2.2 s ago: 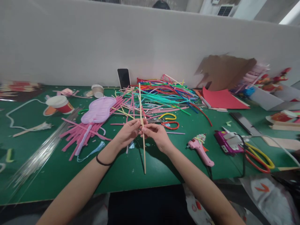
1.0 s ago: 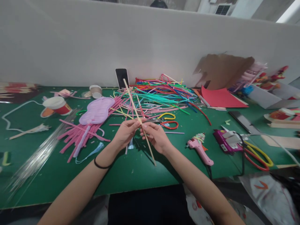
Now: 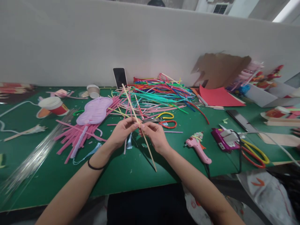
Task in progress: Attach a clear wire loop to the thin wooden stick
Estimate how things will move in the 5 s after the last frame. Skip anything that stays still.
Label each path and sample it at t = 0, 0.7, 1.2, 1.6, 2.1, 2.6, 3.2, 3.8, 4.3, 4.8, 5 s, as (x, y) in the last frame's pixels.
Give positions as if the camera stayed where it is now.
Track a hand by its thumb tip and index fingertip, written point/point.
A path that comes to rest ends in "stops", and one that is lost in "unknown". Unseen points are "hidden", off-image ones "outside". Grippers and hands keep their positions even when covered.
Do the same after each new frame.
thin wooden stick: (140, 126) (140, 127) (141, 127) (142, 127) (143, 128) (140, 122) (138, 123) (129, 116) (127, 125) stops
pink hot glue gun: (198, 149) (198, 149) (198, 149) (198, 149) (198, 149) (198, 149) (198, 149) (198, 149) (197, 148) (194, 125) (193, 125)
left hand: (140, 124)/(140, 124) (142, 125)/(142, 125) (142, 125)/(143, 125) (143, 124)/(143, 125) (143, 125)/(143, 126) (138, 120)/(141, 120) (139, 120)/(141, 122) (128, 115)/(131, 114) (127, 114)/(127, 117) stops
right hand: (141, 126)/(141, 129) (141, 126)/(141, 131) (144, 122)/(141, 130) (146, 120)/(142, 128) (143, 123)/(143, 130) (141, 124)/(137, 126) (140, 125)/(136, 128) (144, 124)/(143, 121) (201, 158)/(206, 160) (195, 131)/(201, 133) (190, 130)/(197, 130)

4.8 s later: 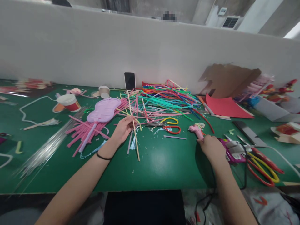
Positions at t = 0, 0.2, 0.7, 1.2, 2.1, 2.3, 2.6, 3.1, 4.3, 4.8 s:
thin wooden stick: (134, 125) (133, 125) (140, 125) (140, 126) (139, 127) (139, 126) (140, 126) (137, 128) (132, 132) (133, 127)
left hand: (134, 117)/(134, 120) (135, 117)/(133, 120) (138, 118)/(142, 119) (141, 120)/(143, 122) (140, 119)/(142, 120) (140, 119)/(142, 121) (138, 117)/(143, 121) (138, 118)/(139, 122) (138, 120)/(138, 121) (139, 120)/(141, 122)
right hand: (199, 139)/(205, 141) (194, 138)/(202, 138) (139, 136)/(138, 138) (141, 136)/(140, 139) (140, 138)/(140, 143) (140, 138)/(140, 143) (141, 136)/(138, 141) (139, 138)/(139, 144) (167, 89)/(165, 88) (160, 108)/(156, 108)

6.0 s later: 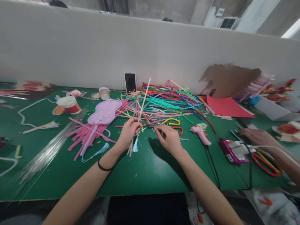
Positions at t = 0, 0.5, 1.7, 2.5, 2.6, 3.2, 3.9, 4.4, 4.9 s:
thin wooden stick: (140, 117) (140, 116) (133, 116) (136, 123) (139, 122) (144, 117) (136, 118) (146, 122) (147, 123)
left hand: (141, 124)/(141, 122) (141, 119)/(142, 123) (135, 116)/(135, 114) (140, 121)/(141, 117) (142, 123)/(142, 117) (144, 125)/(145, 116) (138, 118)/(136, 118) (147, 124)/(145, 128) (150, 128)/(148, 128)
right hand: (156, 130)/(154, 130) (155, 131)/(152, 131) (159, 130)/(153, 128) (156, 133)/(150, 129) (158, 132)/(152, 128) (160, 129)/(156, 125) (156, 109)/(156, 103) (146, 124)/(145, 124) (149, 123)/(147, 123)

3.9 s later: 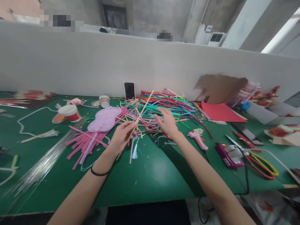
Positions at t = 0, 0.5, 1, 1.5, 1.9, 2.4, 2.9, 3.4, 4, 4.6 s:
thin wooden stick: (136, 124) (145, 128) (147, 129) (145, 136) (146, 137) (146, 134) (145, 136) (146, 136) (147, 138) (163, 134)
left hand: (138, 124)/(136, 125) (146, 130)/(145, 134) (149, 134)/(147, 134) (151, 135)/(148, 136) (152, 136)/(149, 140) (149, 135)/(147, 137) (150, 136)/(146, 139) (151, 136)/(146, 139) (151, 137)/(147, 139) (122, 127)/(123, 121)
right hand: (154, 115)/(154, 110) (145, 130)/(145, 131) (148, 129)/(146, 129) (149, 129)/(148, 132) (149, 130)/(149, 134) (149, 129)/(146, 129) (149, 129)/(149, 132) (149, 130)/(149, 132) (150, 128)/(149, 133) (159, 121)/(154, 125)

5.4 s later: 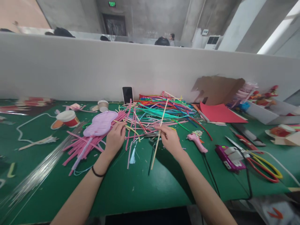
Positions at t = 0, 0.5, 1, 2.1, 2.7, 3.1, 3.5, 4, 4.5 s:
thin wooden stick: (160, 133) (145, 152) (157, 142) (153, 144) stops
light blue tassel with loop: (133, 157) (133, 157) (133, 157) (133, 157) (138, 159) (137, 159) (136, 149) (138, 144) (137, 150)
left hand: (125, 128)/(128, 124) (132, 131)/(131, 130) (136, 140)/(135, 141) (140, 137)/(140, 139) (144, 140)/(145, 139) (144, 142)/(145, 141) (133, 131)/(134, 138) (146, 140)/(146, 138) (145, 139)/(145, 140)
right hand: (162, 133)/(153, 130) (140, 147)/(138, 138) (154, 139)/(153, 139) (146, 133)/(143, 135) (152, 129)/(151, 131) (172, 120)/(172, 121) (175, 120)/(175, 121) (170, 122)/(169, 123) (155, 129)/(154, 132)

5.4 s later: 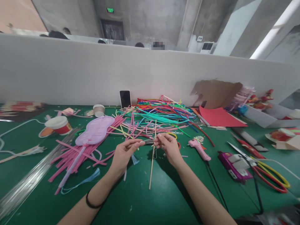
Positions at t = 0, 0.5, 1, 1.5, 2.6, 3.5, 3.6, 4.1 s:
left hand: (140, 143)/(141, 141) (140, 142)/(141, 142) (139, 143)/(140, 144) (145, 148)/(145, 147) (147, 150)/(144, 153) (149, 154)/(144, 157) (149, 154)/(145, 158) (147, 153)/(142, 156)
right hand: (159, 135)/(157, 138) (158, 135)/(157, 138) (158, 136)/(156, 138) (158, 135)/(156, 138) (148, 146)/(149, 143) (145, 149)/(146, 152) (145, 150)/(146, 153) (146, 148)/(147, 146)

